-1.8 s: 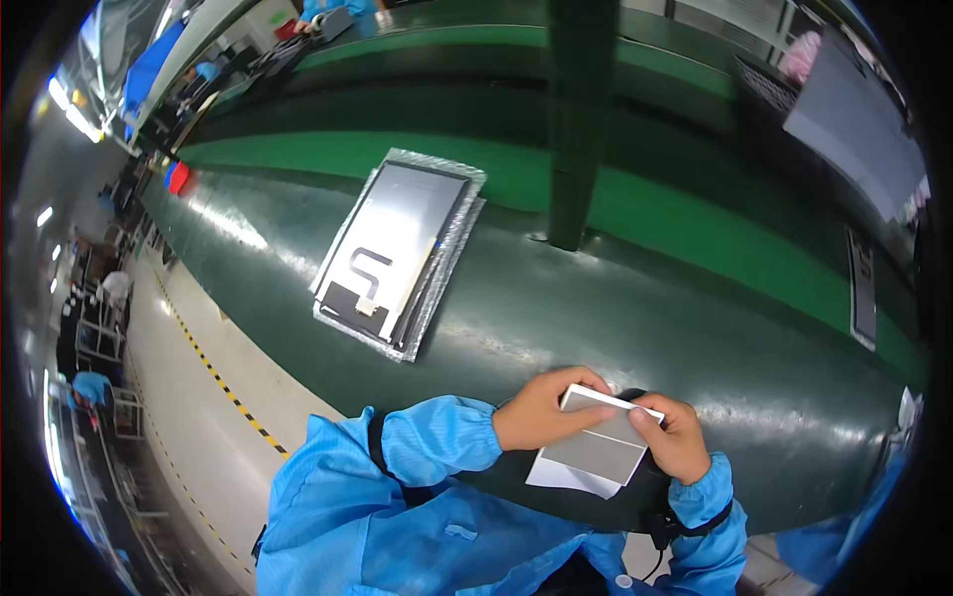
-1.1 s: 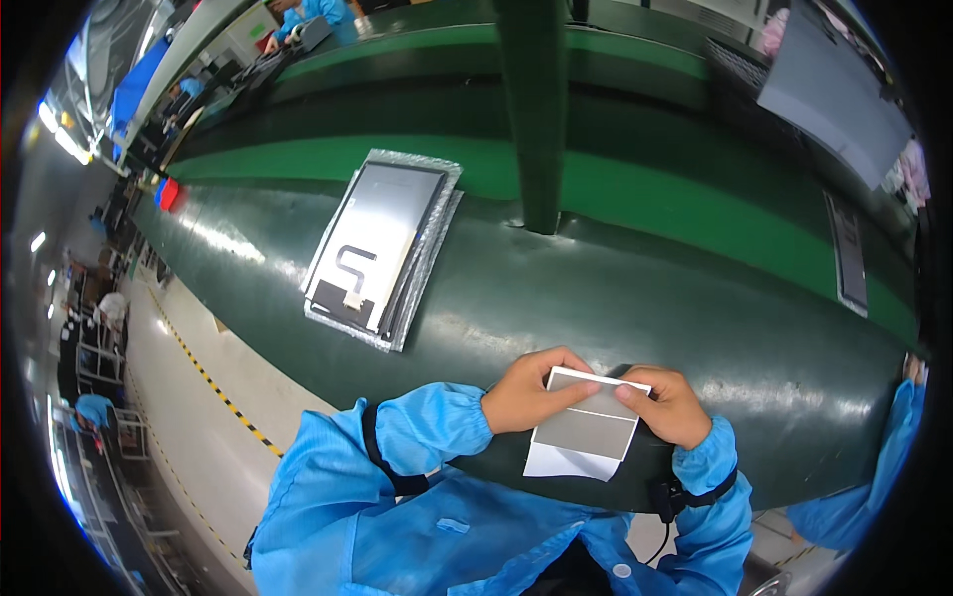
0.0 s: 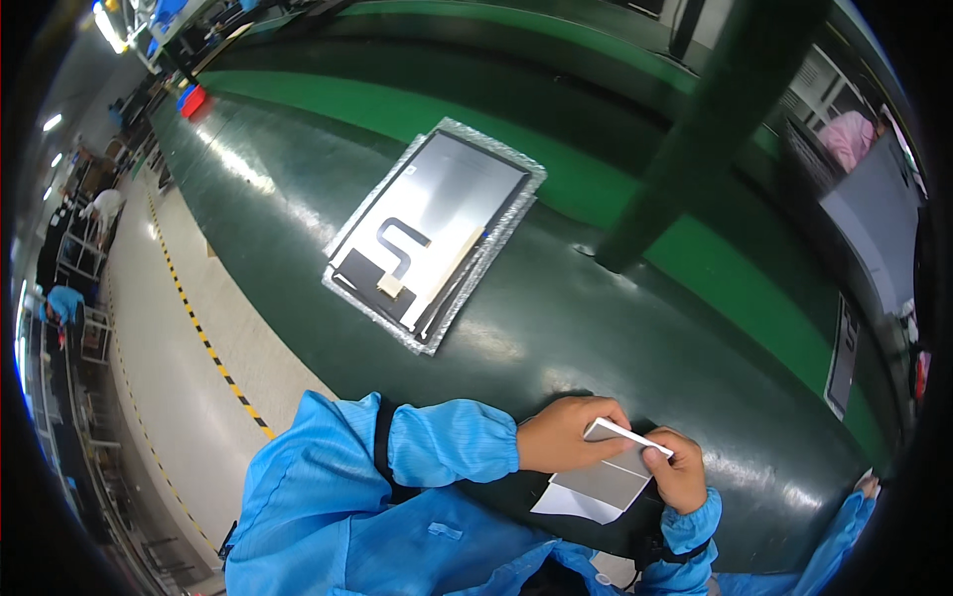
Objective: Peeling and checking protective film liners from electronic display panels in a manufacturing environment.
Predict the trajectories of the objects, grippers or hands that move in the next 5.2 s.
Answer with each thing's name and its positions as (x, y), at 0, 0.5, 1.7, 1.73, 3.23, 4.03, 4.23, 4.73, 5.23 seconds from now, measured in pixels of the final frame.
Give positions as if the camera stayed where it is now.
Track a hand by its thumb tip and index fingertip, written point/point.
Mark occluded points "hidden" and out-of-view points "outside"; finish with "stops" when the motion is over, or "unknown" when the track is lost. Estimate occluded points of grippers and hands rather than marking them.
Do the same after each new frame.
white backing sheet with gray tape strips: (602, 474) (604, 474) (577, 459) (577, 460) (601, 460) (606, 457) (606, 455) stops
silver display panel on bubble wrap: (841, 356) (841, 356) (841, 356) (841, 356) (835, 347) (830, 331) (829, 330) (828, 332) (743, 425)
left hand: (622, 451)/(623, 433) (624, 450)/(624, 434) (583, 411)/(574, 404) (583, 410)/(573, 404) (612, 427)/(606, 410) (618, 427)/(612, 409) (618, 424)/(611, 407) (624, 430)/(620, 413) (625, 416)/(619, 404)
right hand: (644, 455)/(641, 452) (644, 456)/(641, 453) (602, 451)/(617, 423) (602, 451)/(616, 423) (800, 367)/(816, 374) (802, 371)/(812, 372) (802, 379)/(811, 375) (806, 376)/(810, 369) (687, 508)/(710, 482)

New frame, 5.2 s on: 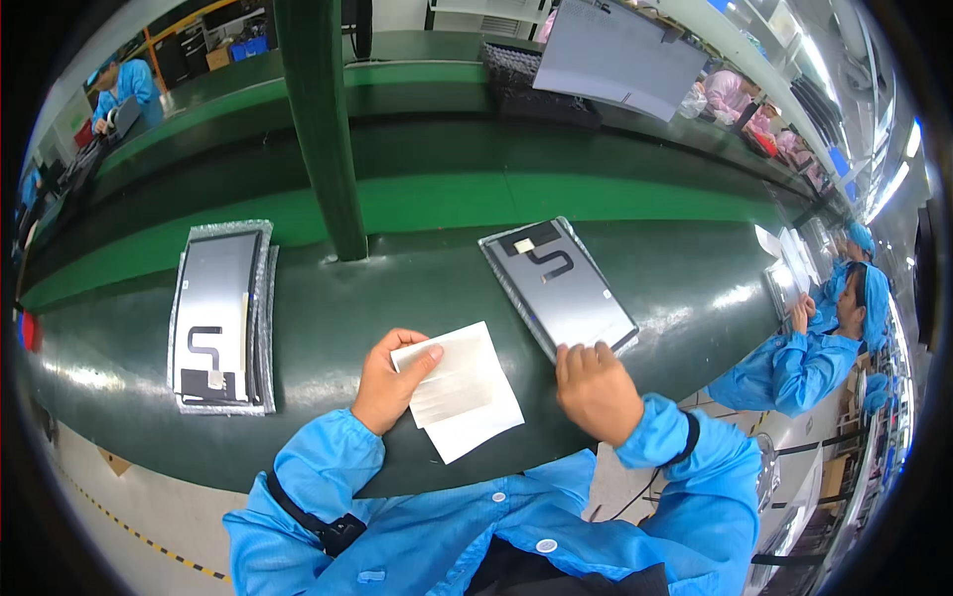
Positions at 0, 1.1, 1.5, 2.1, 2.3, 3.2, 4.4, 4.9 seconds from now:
white backing sheet with gray tape strips: (459, 390) (475, 459) (479, 471) (487, 453) (483, 441) (478, 446) (482, 457) (481, 459)
silver display panel on bubble wrap: (560, 291) (523, 366) (513, 378) (505, 353) stops
left hand: (439, 357)/(431, 353) (475, 441)/(481, 422) (470, 461)/(490, 445) (485, 442)/(489, 412) (475, 422)/(472, 398) (454, 411)/(457, 414) (481, 433)/(476, 431) (486, 437)/(481, 427)
right hand: (576, 382)/(573, 350) (561, 360)/(572, 325) (544, 417)/(541, 347) (564, 408)/(557, 358) (544, 426)/(549, 367) (512, 420)/(512, 425) (502, 430)/(504, 410) (495, 433)/(496, 423)

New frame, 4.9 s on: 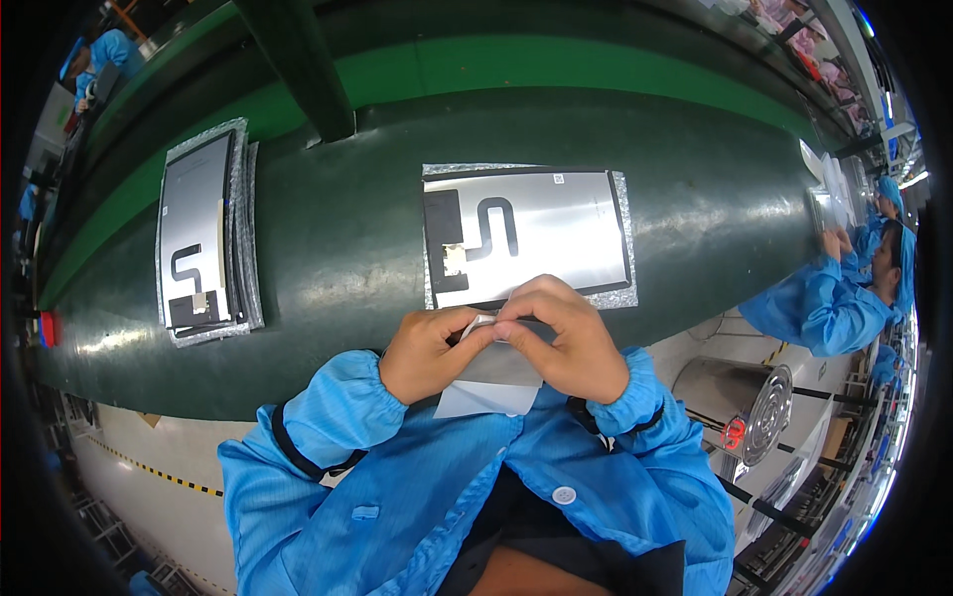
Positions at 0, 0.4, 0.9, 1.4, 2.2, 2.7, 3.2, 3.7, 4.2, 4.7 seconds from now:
white backing sheet with gray tape strips: (491, 368) (502, 369) (502, 399) (499, 398) stops
thin gray adhesive tape strip: (496, 317) (546, 308) (511, 284) (475, 300) (476, 297) (476, 298) (476, 296) (476, 299) (489, 300) (492, 301)
left hand: (498, 341)/(494, 326) (497, 343)/(499, 329) (474, 385)/(485, 381) (483, 395)/(479, 378) (481, 386)/(467, 368) (482, 386)/(467, 368) (482, 384)/(466, 370) (479, 384)/(466, 368) (473, 384)/(463, 372) (464, 382)/(458, 369)
right hand: (508, 336)/(509, 324) (581, 313)/(580, 305) (533, 297)/(521, 279) (495, 304)/(485, 276) (494, 305)/(486, 284) (497, 305)/(487, 285) (496, 305)/(487, 286) (500, 305)/(504, 277) (541, 309)/(539, 287) (547, 299)/(546, 281)

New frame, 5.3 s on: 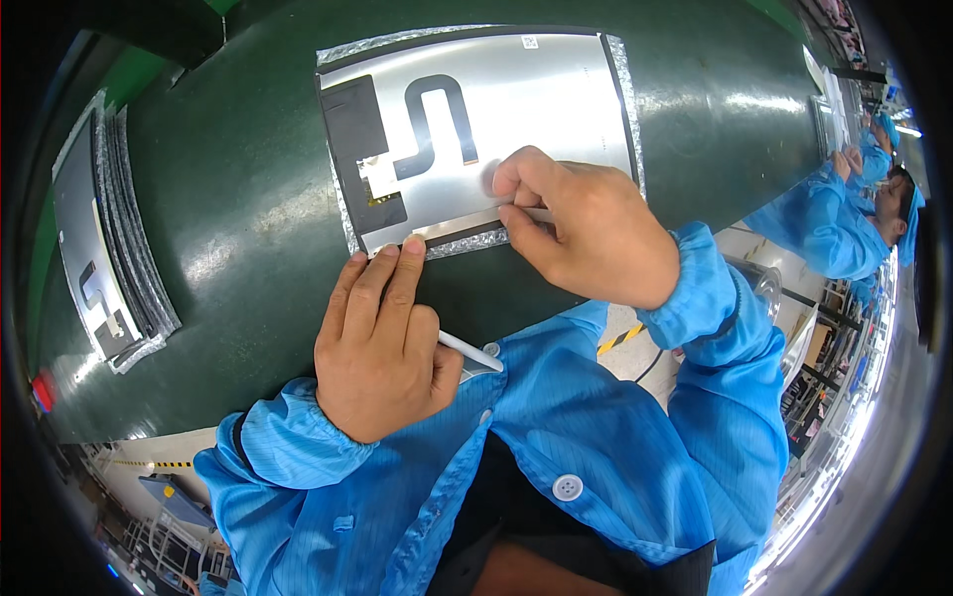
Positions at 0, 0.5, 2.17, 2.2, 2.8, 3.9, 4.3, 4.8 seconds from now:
thin gray adhesive tape strip: (444, 228) (443, 228) (449, 225) (449, 225) (452, 223) (435, 232) (432, 233) (373, 234)
right hand: (518, 217)/(517, 191) (518, 215)/(517, 192) (549, 207)/(546, 188) (549, 207)/(546, 188) (552, 201)/(555, 187) (495, 300)/(468, 232) (474, 301)/(432, 254) (518, 94)/(528, 16)

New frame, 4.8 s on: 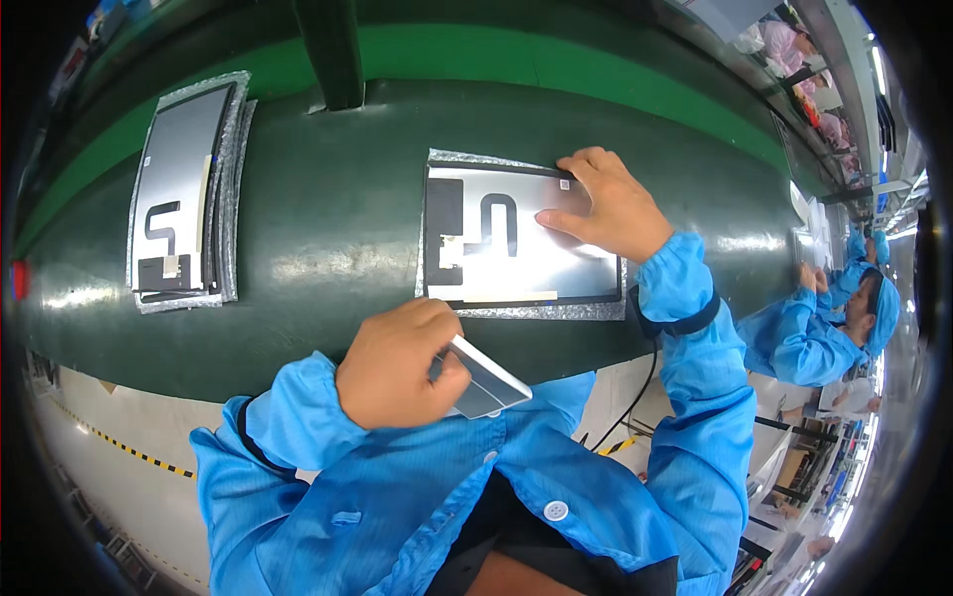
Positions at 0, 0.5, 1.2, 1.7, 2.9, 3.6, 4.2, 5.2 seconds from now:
white backing sheet with gray tape strips: (479, 381) (346, 352) (391, 398) (382, 402) (578, 324) (498, 328) (495, 330) (564, 276)
silver display panel on bubble wrap: (523, 237) (511, 302) (502, 315) (500, 312) (501, 311) (374, 301) (173, 195) (423, 332)
thin gray adhesive tape strip: (494, 297) (494, 297) (494, 297) (494, 297) (494, 297) (328, 239) (128, 175) (314, 327)
left hand: (441, 361)/(450, 348) (334, 259)/(362, 294) (450, 340)/(422, 319) (464, 356)/(422, 321) (318, 290)/(393, 287) (328, 273)/(323, 222) (136, 172)/(146, 150) (357, 326)/(367, 268)
right hand: (553, 218)/(570, 163) (564, 308)/(603, 311) (480, 366)/(465, 312) (464, 314)/(448, 256) (606, 344)/(596, 321) (547, 335)/(523, 315) (536, 330)/(515, 320) (611, 291)/(631, 250)

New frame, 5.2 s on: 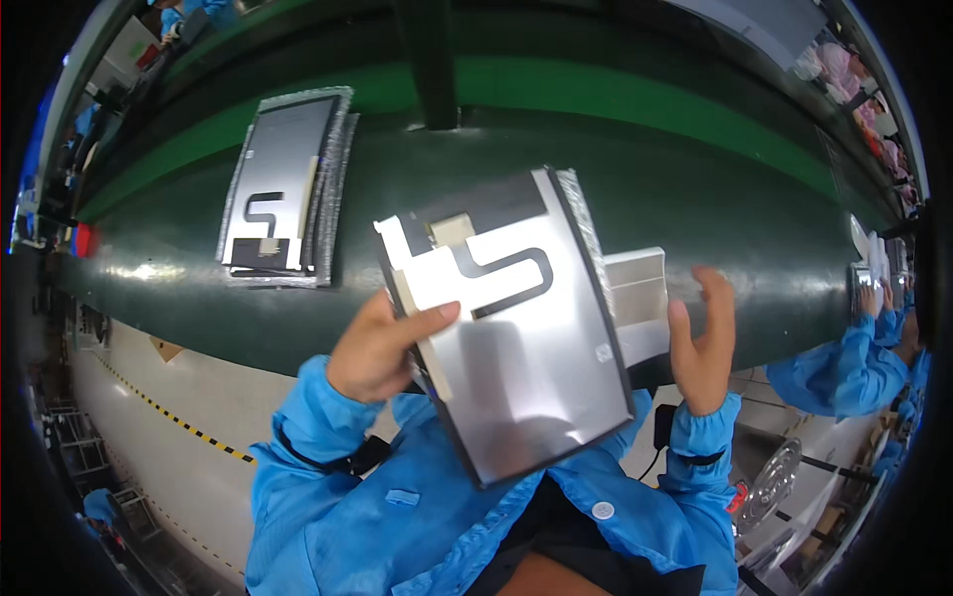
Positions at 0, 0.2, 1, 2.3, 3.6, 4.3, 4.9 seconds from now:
silver display panel on bubble wrap: (506, 323) (558, 339) (518, 316) (533, 320) (526, 319) stops
thin gray adhesive tape strip: (414, 305) (461, 323) (449, 338) (476, 367) (476, 367) (459, 351) (445, 334)
left hand: (451, 311)/(461, 267) (499, 325)/(517, 292) (424, 340)/(400, 306) (494, 319)/(494, 277) (477, 325)/(473, 319) (400, 261)/(411, 271) (371, 310)/(366, 286)
right hand: (673, 311)/(694, 275) (685, 342)/(636, 315) (606, 339)/(590, 316) (604, 339)/(587, 315) (602, 339)/(587, 310) (604, 340)/(589, 316) (615, 340)/(596, 313)

